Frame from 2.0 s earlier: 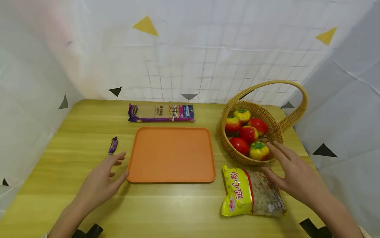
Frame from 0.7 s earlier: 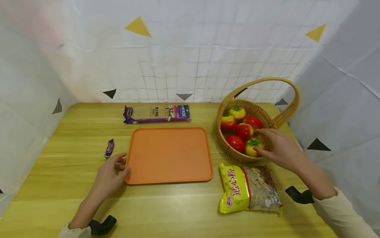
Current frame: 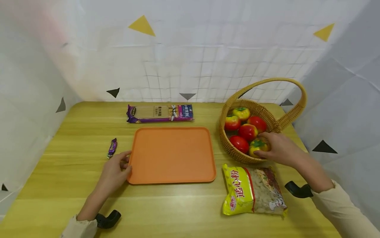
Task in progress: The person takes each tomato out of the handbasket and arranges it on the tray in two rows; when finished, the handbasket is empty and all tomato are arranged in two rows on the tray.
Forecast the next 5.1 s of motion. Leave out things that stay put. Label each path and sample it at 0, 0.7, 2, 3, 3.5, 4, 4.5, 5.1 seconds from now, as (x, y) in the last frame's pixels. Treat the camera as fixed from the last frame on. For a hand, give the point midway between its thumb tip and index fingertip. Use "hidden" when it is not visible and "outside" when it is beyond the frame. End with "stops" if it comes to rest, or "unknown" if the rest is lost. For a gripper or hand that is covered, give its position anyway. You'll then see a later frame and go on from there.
yellow and red tomato: (258, 149) (257, 146) (260, 139) (240, 137) (228, 133) (217, 132) (205, 133) (202, 134)
right hand: (260, 145) (258, 148) (261, 139) (242, 137) (230, 135) (219, 133) (207, 133) (203, 135)

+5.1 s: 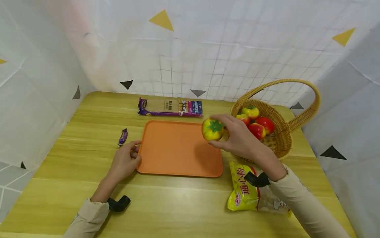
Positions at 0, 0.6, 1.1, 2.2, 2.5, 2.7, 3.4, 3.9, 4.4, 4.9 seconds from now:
yellow and red tomato: (213, 130) (203, 128) (192, 129) (174, 126) (170, 127) (168, 129) (161, 127) (158, 128) stops
right hand: (213, 130) (204, 130) (193, 131) (174, 126) (170, 128) (168, 130) (161, 128) (159, 128) stops

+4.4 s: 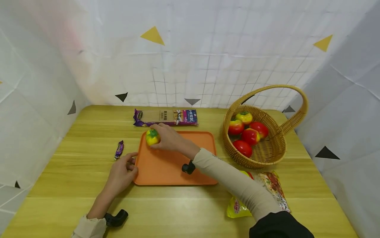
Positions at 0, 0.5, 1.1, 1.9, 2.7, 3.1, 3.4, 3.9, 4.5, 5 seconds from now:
right hand: (154, 137) (154, 137) (154, 138) (168, 141) (184, 146) (195, 149) (204, 153) (218, 147) (231, 139) (241, 136)

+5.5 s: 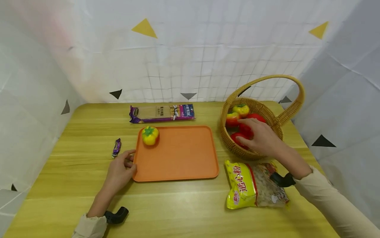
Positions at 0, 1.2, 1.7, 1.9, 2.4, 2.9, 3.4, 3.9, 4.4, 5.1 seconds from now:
yellow and red tomato: (245, 129) (245, 129) (248, 128) (248, 128) (249, 129) (252, 129) (252, 126) (255, 125) (252, 123) (244, 123)
right hand: (242, 130) (252, 126) (254, 124) (253, 126) (252, 128) (257, 129) (256, 126) (258, 124) (254, 122) (246, 123)

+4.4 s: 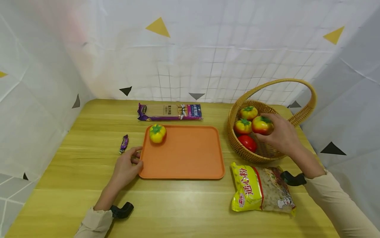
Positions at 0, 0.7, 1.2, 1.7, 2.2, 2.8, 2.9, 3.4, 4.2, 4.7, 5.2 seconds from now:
yellow and red tomato: (262, 126) (255, 125) (249, 126) (240, 126) (232, 129) (220, 129) (218, 129) (210, 128) (197, 128) (190, 130) (185, 132)
right hand: (263, 125) (254, 125) (248, 126) (240, 127) (231, 130) (219, 131) (217, 130) (208, 129) (196, 129) (190, 131) (185, 134)

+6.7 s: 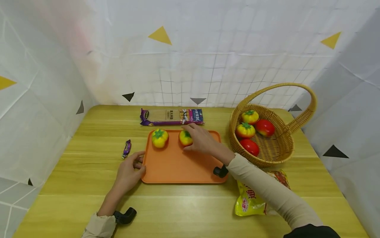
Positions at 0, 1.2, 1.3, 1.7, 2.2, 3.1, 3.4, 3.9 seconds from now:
right hand: (186, 138) (205, 140) (208, 140) (220, 141) (234, 140) (251, 139) (253, 140) (252, 144)

